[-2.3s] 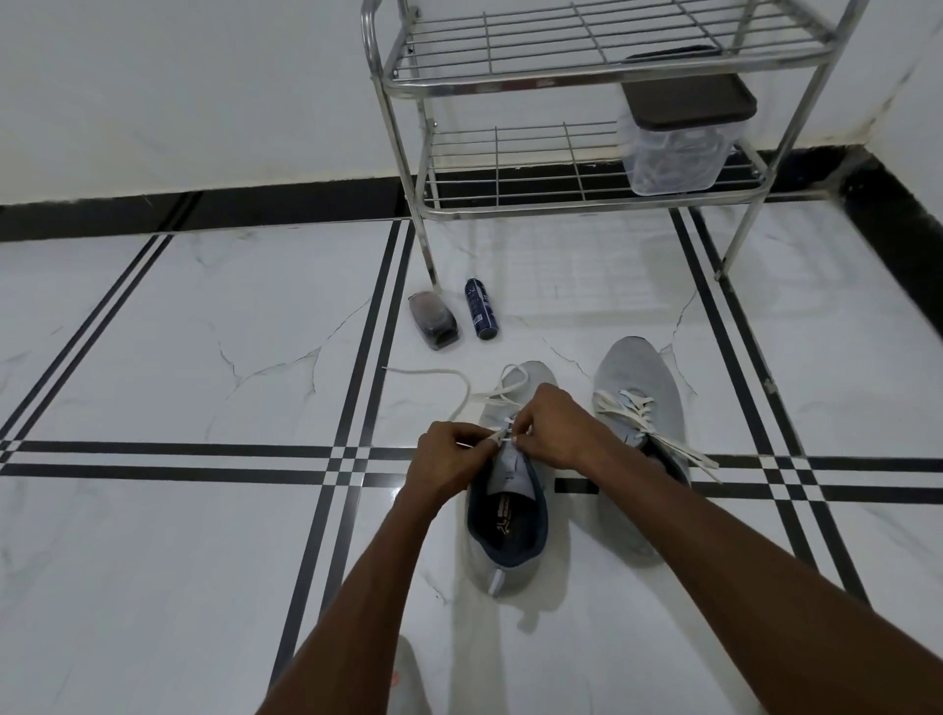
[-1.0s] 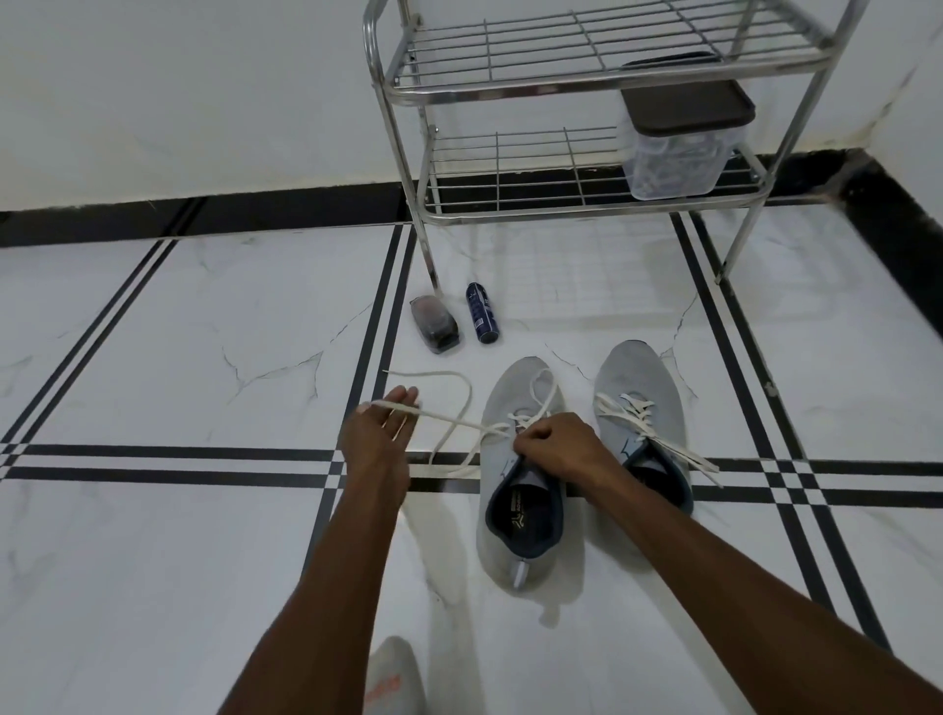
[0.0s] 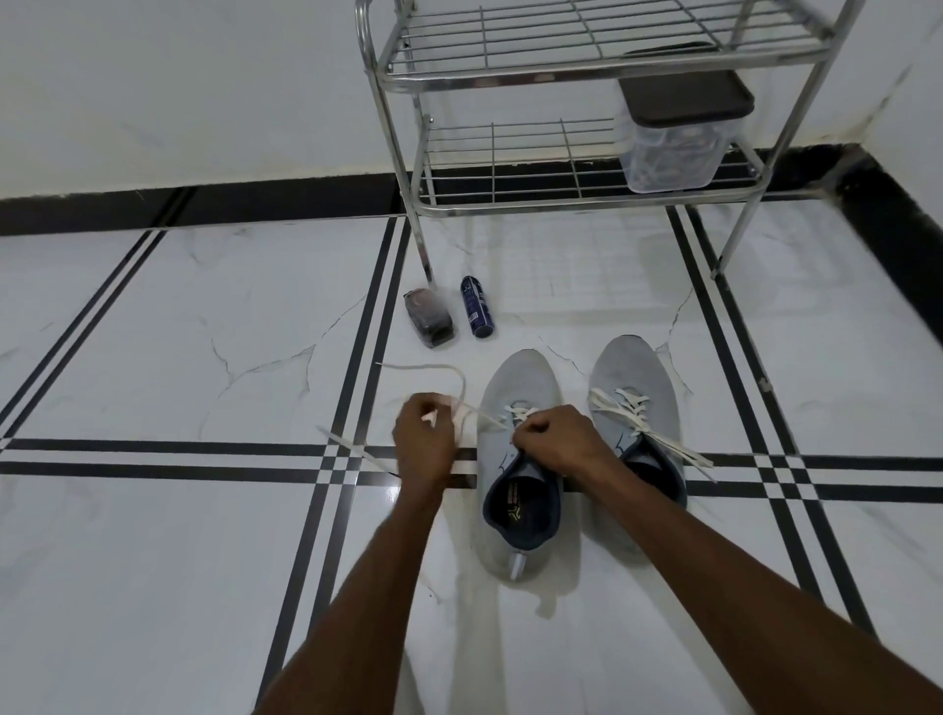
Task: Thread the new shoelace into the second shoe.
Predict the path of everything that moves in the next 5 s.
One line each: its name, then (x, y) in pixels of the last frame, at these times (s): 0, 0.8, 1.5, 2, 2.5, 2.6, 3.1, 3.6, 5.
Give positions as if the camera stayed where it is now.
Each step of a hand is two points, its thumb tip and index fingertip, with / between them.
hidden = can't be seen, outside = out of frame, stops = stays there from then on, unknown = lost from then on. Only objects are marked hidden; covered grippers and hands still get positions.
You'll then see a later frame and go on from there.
white shoelace: (460, 411) (466, 429) (452, 431) (458, 415) (473, 413) (478, 416) (511, 417) (509, 415) (521, 422)
left hand: (445, 406)/(451, 405) (460, 403)/(462, 432) (440, 390)/(442, 417) (430, 384)/(435, 409) (441, 369)/(438, 374) (463, 380)/(465, 384) (518, 433)/(518, 428) (525, 426)/(519, 424) (524, 445)/(512, 458)
right hand: (520, 439)/(517, 448) (505, 423)/(515, 422) (464, 411)/(458, 423) (482, 388)/(470, 397) (517, 410)/(511, 394) (522, 436)/(529, 418) (544, 436)/(529, 435) (537, 432)/(530, 436) (639, 351)/(624, 358)

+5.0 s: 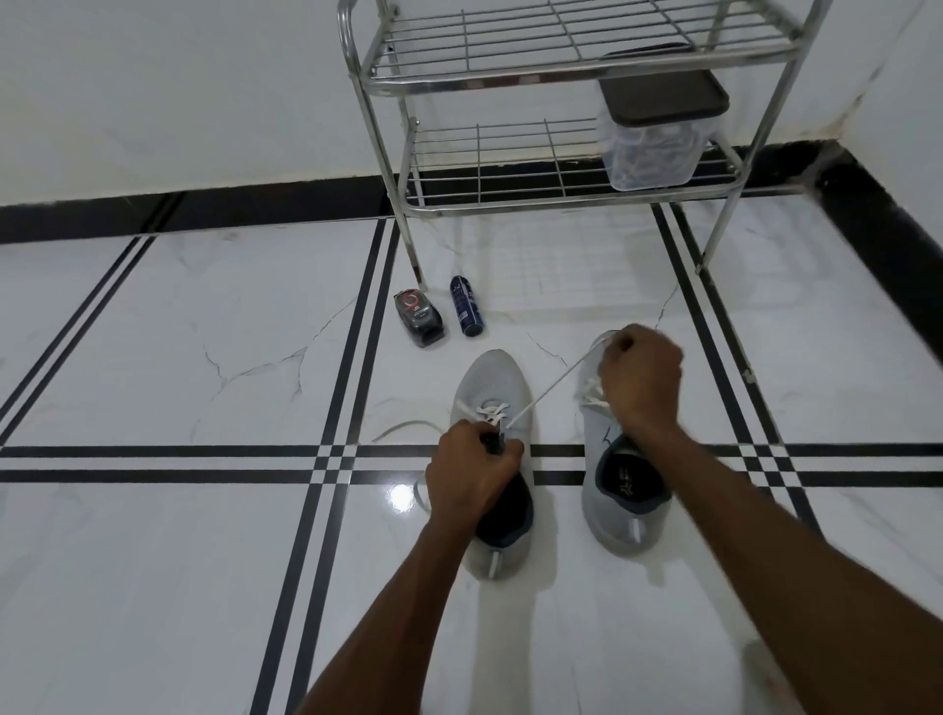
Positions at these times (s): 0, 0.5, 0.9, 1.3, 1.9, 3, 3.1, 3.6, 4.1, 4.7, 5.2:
white shoelace: (510, 419) (505, 423) (514, 423) (499, 404) (490, 408) (471, 399) (475, 392) (475, 392) (480, 389) (485, 401) (486, 400)
left hand: (513, 440)/(502, 454) (509, 439)/(500, 453) (517, 433)/(491, 433) (508, 376)/(498, 357) (501, 379)/(499, 375) (472, 436)/(476, 427) (472, 428)/(477, 422) (478, 421)/(484, 420) (477, 419)/(486, 422) (462, 419)/(465, 423) (478, 416)/(471, 414)
right hand: (623, 346)/(609, 353) (547, 429)/(546, 430) (561, 431)/(562, 438) (547, 347)/(554, 356) (523, 368)/(530, 374) (488, 412)/(493, 413) (495, 411)/(492, 416) (496, 405)/(497, 421) (485, 423)/(491, 434) (469, 423)/(499, 440) (479, 427)/(501, 440)

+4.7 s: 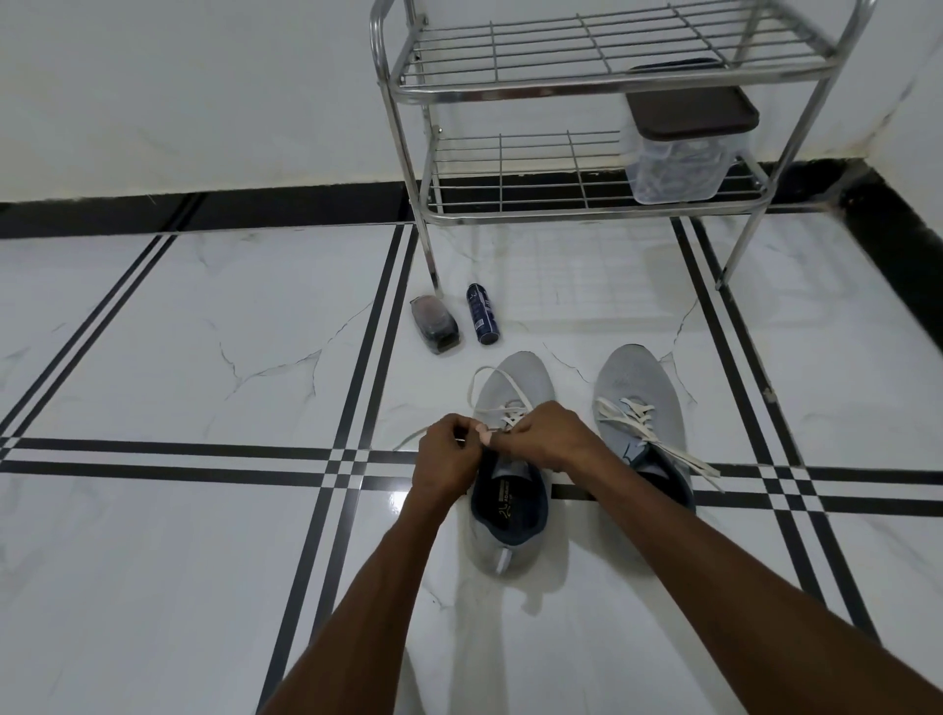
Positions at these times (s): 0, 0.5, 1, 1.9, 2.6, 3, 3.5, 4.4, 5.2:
white shoelace: (501, 410) (502, 409) (480, 428) (490, 433) (489, 406) (470, 408) (453, 427) (517, 414) (518, 410)
left hand: (477, 428)/(480, 431) (494, 426)/(486, 423) (488, 433)/(473, 417) (483, 441)/(475, 445) (391, 385)/(398, 410) (421, 398)/(426, 429) (439, 378)/(431, 393) (524, 427)/(520, 427) (524, 420)/(512, 419)
right hand: (485, 432)/(514, 450) (495, 436)/(516, 450) (505, 437)/(515, 452) (508, 435)/(518, 451) (517, 363)/(502, 361) (494, 380)/(480, 376) (448, 406)/(444, 413) (552, 442)/(540, 442) (538, 425)/(540, 432)

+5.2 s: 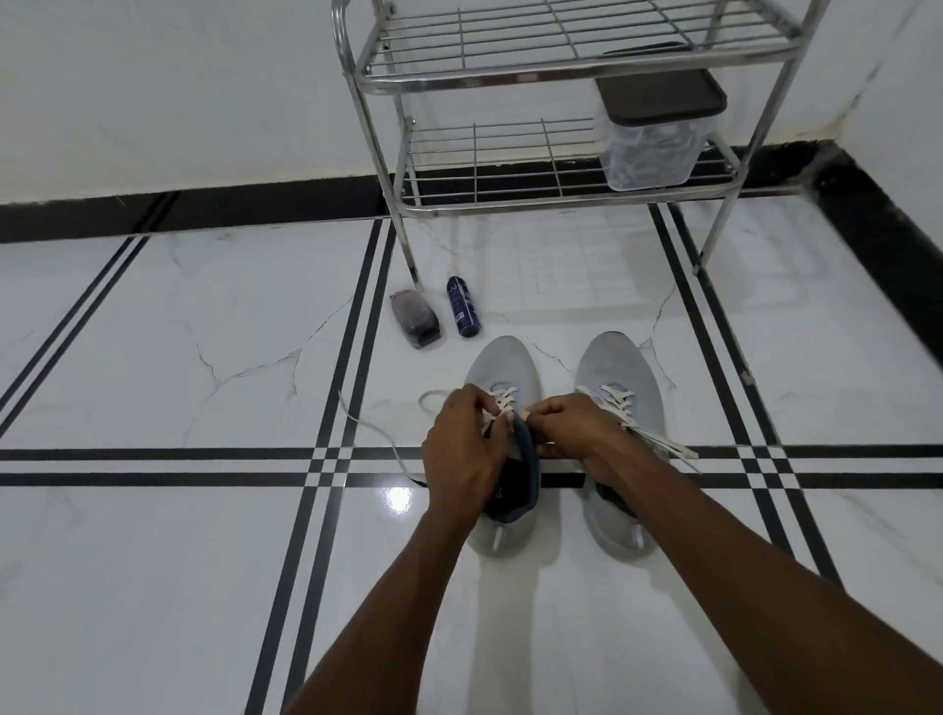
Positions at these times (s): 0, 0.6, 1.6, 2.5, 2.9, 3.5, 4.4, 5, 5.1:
white shoelace: (498, 401) (497, 408) (500, 403) (509, 397) (499, 396) (479, 391) (488, 392) (458, 415) (458, 412)
left hand: (504, 411)/(492, 410) (522, 423)/(514, 444) (507, 404)/(495, 396) (531, 372)/(526, 364) (500, 370)/(497, 370) (471, 419)/(472, 426) (465, 417)/(473, 428) (355, 410)/(368, 396) (359, 397)/(361, 388)
right hand: (519, 415)/(521, 422) (528, 426)/(523, 426) (538, 391)/(537, 393) (544, 361)/(546, 366) (522, 375)/(523, 377) (496, 418)/(491, 423) (483, 428)/(482, 434) stops

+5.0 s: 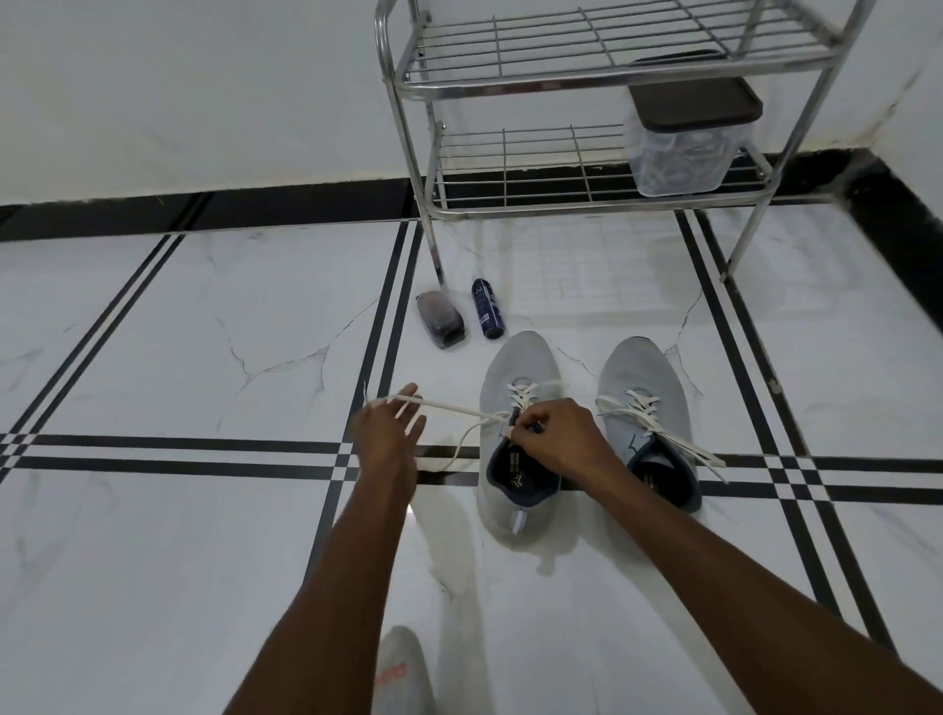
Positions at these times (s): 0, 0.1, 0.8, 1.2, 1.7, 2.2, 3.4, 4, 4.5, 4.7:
white shoelace: (483, 414) (484, 411) (485, 413) (504, 402) (498, 408) (496, 391) (506, 391) (517, 389) stops
left hand: (383, 406)/(396, 393) (388, 394)/(390, 385) (427, 386)/(413, 371) (488, 416)/(492, 423) (462, 396)/(466, 432) (407, 375)/(414, 409) (457, 356)/(458, 371) (489, 371)/(492, 375) (528, 421)/(521, 419) (527, 423)/(518, 420)
right hand: (510, 428)/(513, 430) (510, 428)/(513, 430) (515, 432)/(513, 432) (515, 429)/(513, 434) (510, 404)/(521, 408) (532, 346)/(530, 338) (532, 385)/(531, 381) (543, 419)/(541, 424) stops

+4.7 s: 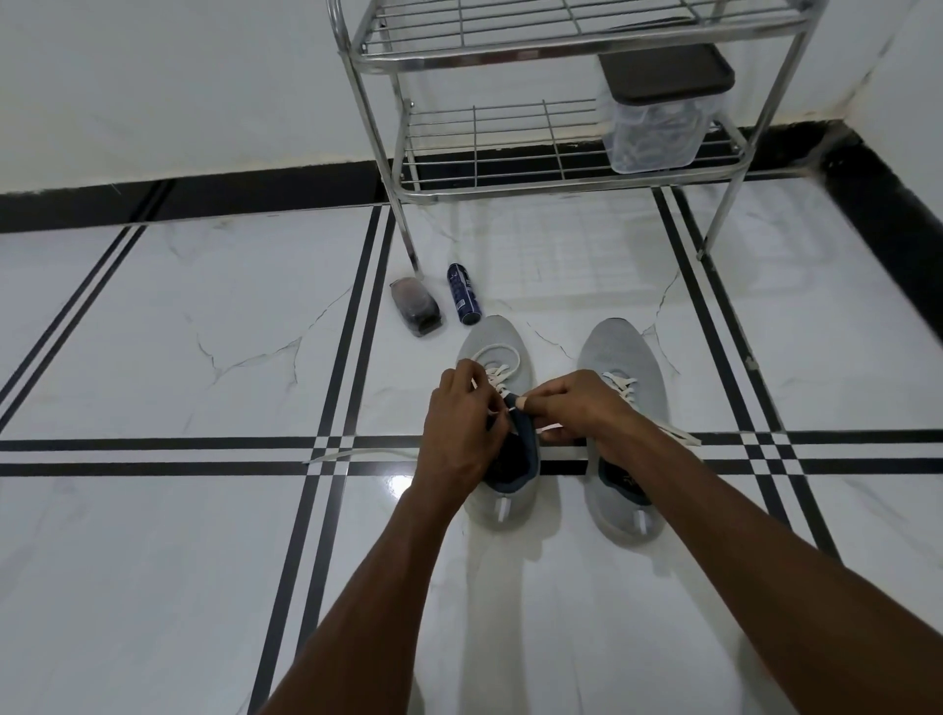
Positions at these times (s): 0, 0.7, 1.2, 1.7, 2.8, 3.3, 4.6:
left hand: (503, 410)/(494, 406) (524, 415)/(517, 439) (520, 413)/(512, 433) (459, 400)/(465, 419) (453, 327)/(460, 333) (455, 324)/(493, 374) (480, 380)/(478, 400)
right hand: (520, 405)/(522, 408) (636, 335)/(623, 339) (635, 346)/(620, 338) (517, 396)/(525, 422) (520, 333)/(511, 333) (479, 363)/(493, 374) (502, 381)/(515, 398)

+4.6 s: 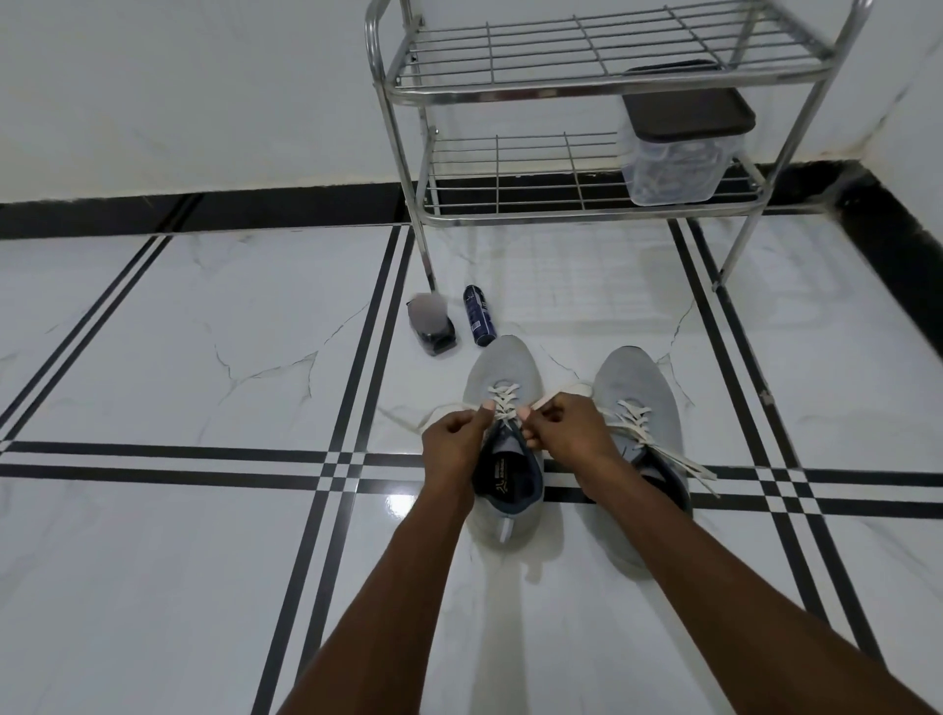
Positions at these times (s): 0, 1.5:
white shoelace: (505, 404) (511, 370)
left hand: (495, 403)/(493, 424) (475, 203)/(495, 216)
right hand: (518, 406)/(530, 423) (535, 213)/(510, 237)

